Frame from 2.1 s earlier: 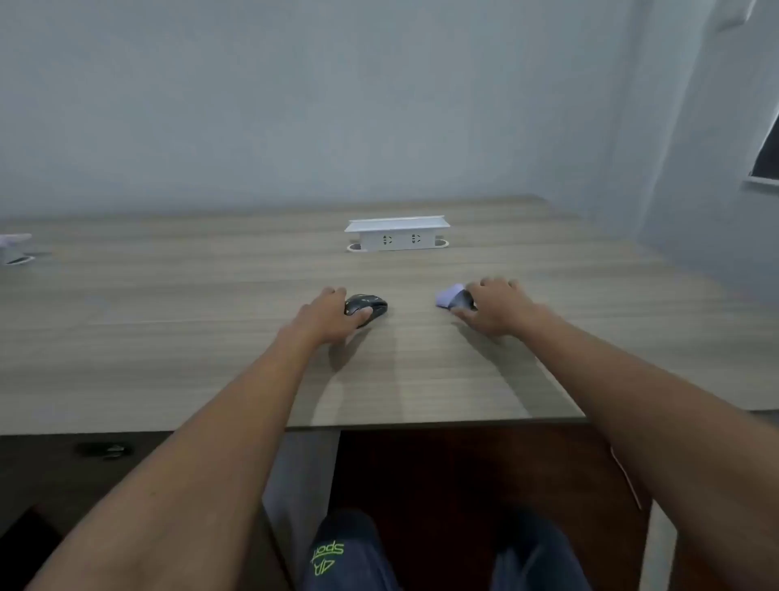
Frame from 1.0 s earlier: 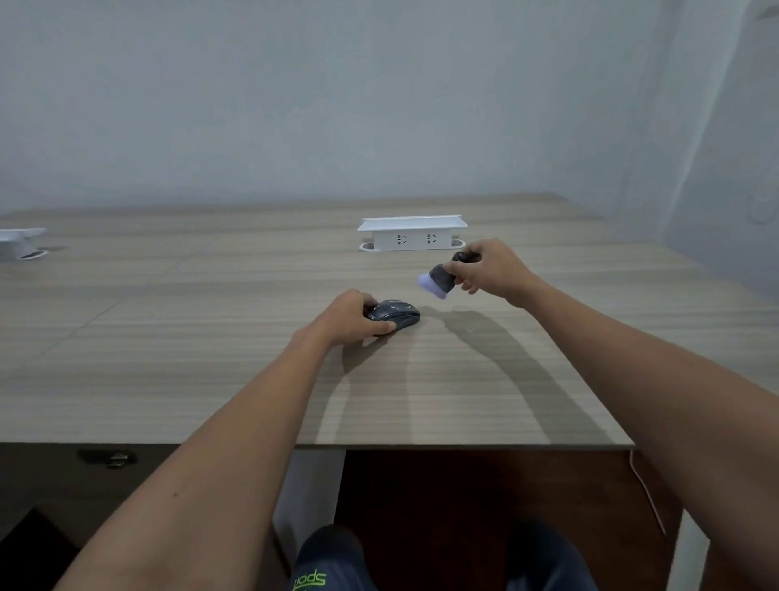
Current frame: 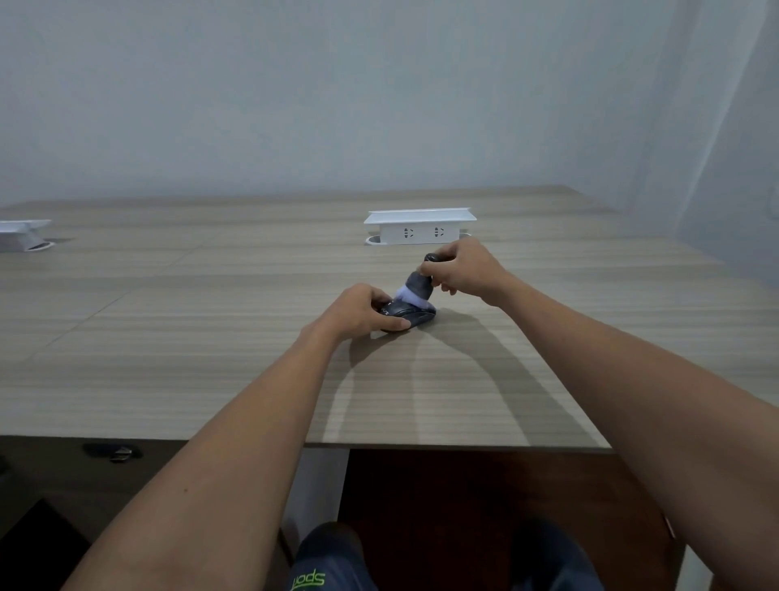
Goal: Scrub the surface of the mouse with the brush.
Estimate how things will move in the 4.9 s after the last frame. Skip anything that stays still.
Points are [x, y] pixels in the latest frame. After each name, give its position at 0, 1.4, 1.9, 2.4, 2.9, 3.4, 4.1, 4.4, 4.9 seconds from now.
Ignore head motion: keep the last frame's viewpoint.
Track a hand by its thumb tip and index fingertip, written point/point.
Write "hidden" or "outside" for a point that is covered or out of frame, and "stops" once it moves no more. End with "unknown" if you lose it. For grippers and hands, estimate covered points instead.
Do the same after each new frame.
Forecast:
gray brush with white bristles: [419, 284] [446, 292] [441, 288] [441, 291] [424, 284] [415, 285] [426, 281] [411, 277] [407, 277]
right hand: [427, 271]/[430, 281] [450, 279]/[452, 289] [446, 278]/[450, 289] [446, 279]/[451, 289] [431, 272]/[435, 283] [421, 270]/[425, 282] [428, 274]/[437, 281] [417, 268]/[423, 278] [411, 267]/[416, 277]

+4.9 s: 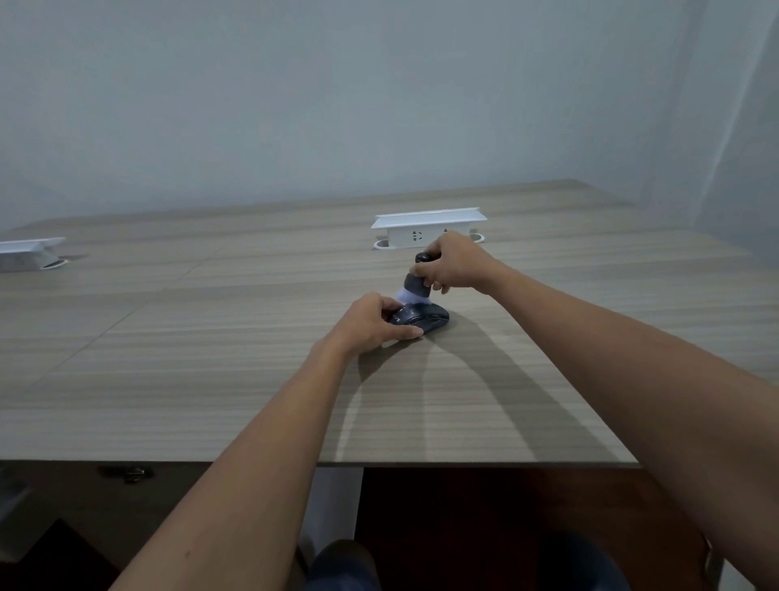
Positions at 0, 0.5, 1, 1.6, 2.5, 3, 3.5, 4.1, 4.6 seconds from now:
gray brush with white bristles: [417, 283] [428, 285] [428, 285] [432, 287] [441, 290] [444, 291] [456, 297] [429, 287] [423, 284]
right hand: [422, 272]/[428, 283] [433, 274]/[437, 284] [431, 273]/[435, 285] [437, 274]/[442, 286] [448, 281]/[456, 294] [449, 287]/[458, 297] [464, 287]/[470, 298] [431, 280]/[442, 288] [427, 278]/[438, 287]

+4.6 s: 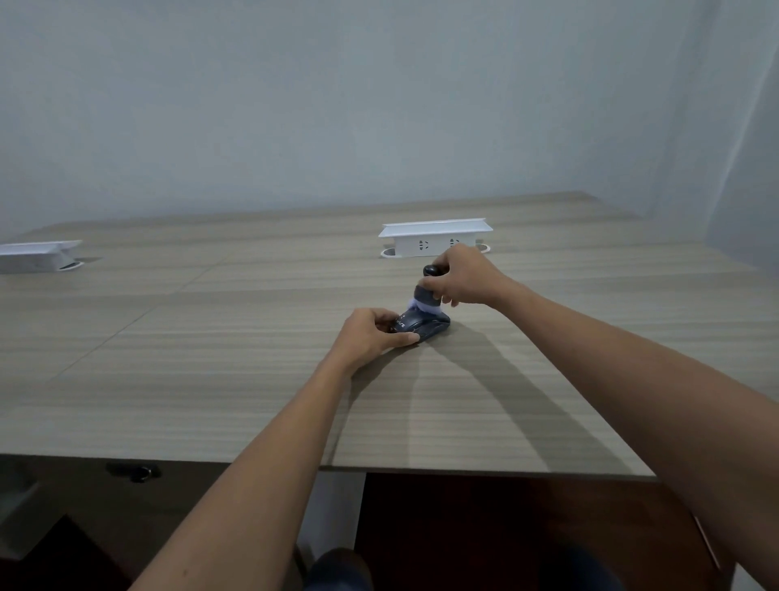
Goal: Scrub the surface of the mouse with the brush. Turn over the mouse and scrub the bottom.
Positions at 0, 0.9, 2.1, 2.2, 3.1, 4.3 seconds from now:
gray brush with white bristles: [428, 292] [414, 298] [433, 298] [420, 303] [460, 310] [451, 321]
left hand: [417, 339]/[409, 327] [415, 339]/[408, 328] [417, 341]/[407, 332] [417, 340]/[407, 330] [418, 310]/[415, 314] [416, 312]/[411, 318]
right hand: [432, 287]/[443, 296] [413, 286]/[423, 297] [436, 289]/[448, 297] [421, 293]/[442, 299] [467, 308]/[473, 319] [451, 336]/[455, 337]

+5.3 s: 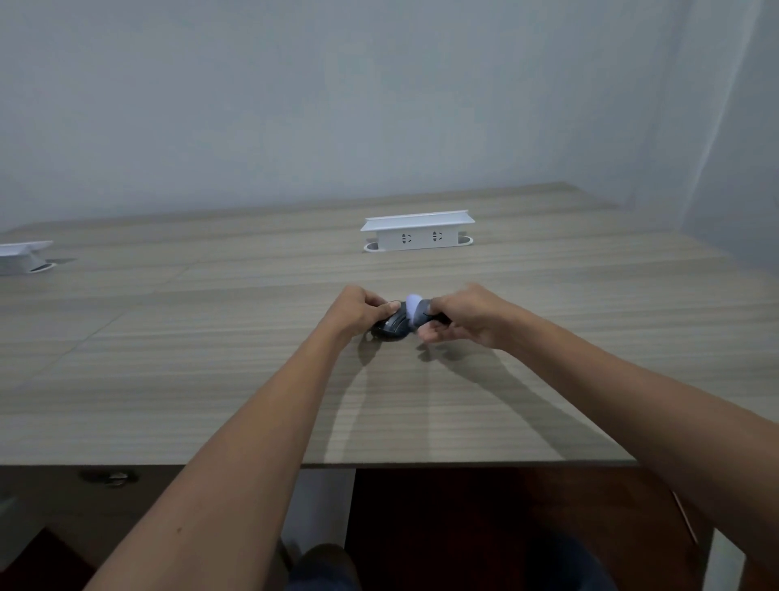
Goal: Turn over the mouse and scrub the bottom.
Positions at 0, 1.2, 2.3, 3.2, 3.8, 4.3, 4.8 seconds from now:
gray brush with white bristles: [425, 312] [421, 314] [411, 321] [399, 320] [408, 317] [424, 307] [429, 296]
left hand: [396, 306]/[391, 314] [396, 305]/[391, 312] [393, 307]/[391, 313] [390, 309]/[391, 315] [395, 306]/[392, 314] [396, 304]/[392, 312] [384, 295]/[381, 318]
right hand: [425, 326]/[425, 329] [430, 306]/[432, 302] [411, 318]/[416, 317] [399, 316]/[401, 313] [411, 310]/[413, 307] [425, 296]/[427, 299] [432, 284]/[435, 291]

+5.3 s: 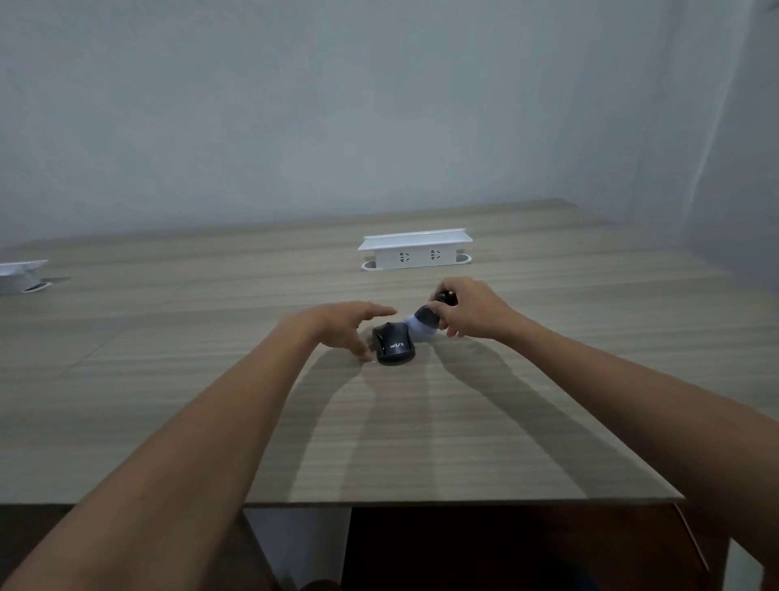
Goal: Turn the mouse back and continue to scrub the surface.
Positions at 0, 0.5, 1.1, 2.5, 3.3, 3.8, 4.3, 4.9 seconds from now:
black computer mouse: [393, 342] [401, 347] [411, 350] stops
gray brush with white bristles: [430, 316] [436, 315] [429, 310] [434, 329] [421, 321] [444, 322] stops
left hand: [364, 358]/[390, 311] [385, 362]/[398, 321] [405, 366]/[398, 348] [411, 366]/[395, 362] [411, 366]/[392, 362] [413, 369]/[402, 359] stops
right hand: [433, 302]/[435, 306] [441, 301]/[444, 307] [434, 300]/[445, 310] [434, 325]/[433, 323] [426, 311]/[435, 320] [459, 312]/[459, 327] [468, 311]/[463, 325] [463, 316]/[461, 332]

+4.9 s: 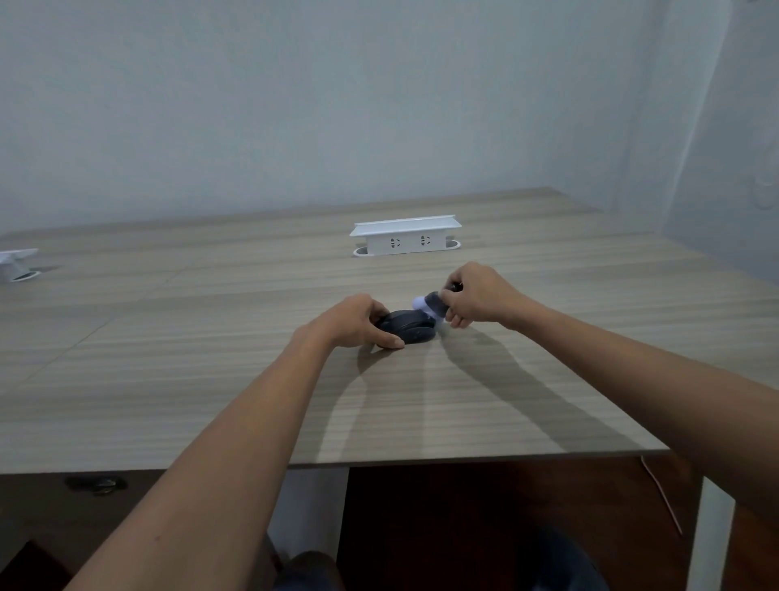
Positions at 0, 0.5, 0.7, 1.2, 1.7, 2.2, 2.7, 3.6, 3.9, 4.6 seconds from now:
black computer mouse: [405, 325] [403, 326] [396, 331] [392, 333] [392, 333] [394, 330] [393, 330] [397, 334] [397, 334] [409, 337]
gray brush with white bristles: [437, 303] [432, 302] [428, 300] [425, 321] [424, 325] [420, 332] [414, 335] [426, 319] [423, 309] [435, 308]
left hand: [403, 344]/[393, 334] [405, 342]/[380, 338] [399, 315]/[394, 317] [395, 323]/[402, 310] [397, 324]/[403, 310] [394, 322]/[400, 308] [393, 322]/[399, 309] [385, 320]/[395, 317] [359, 330]/[380, 303] [391, 348]/[394, 318]
right hand: [452, 294]/[449, 310] [446, 292]/[444, 308] [442, 292]/[440, 306] [435, 322]/[437, 335] [436, 321]/[438, 341] [430, 332]/[433, 350] [422, 334]/[427, 352] [446, 310]/[439, 331] [437, 298]/[434, 312] [445, 297]/[449, 308]

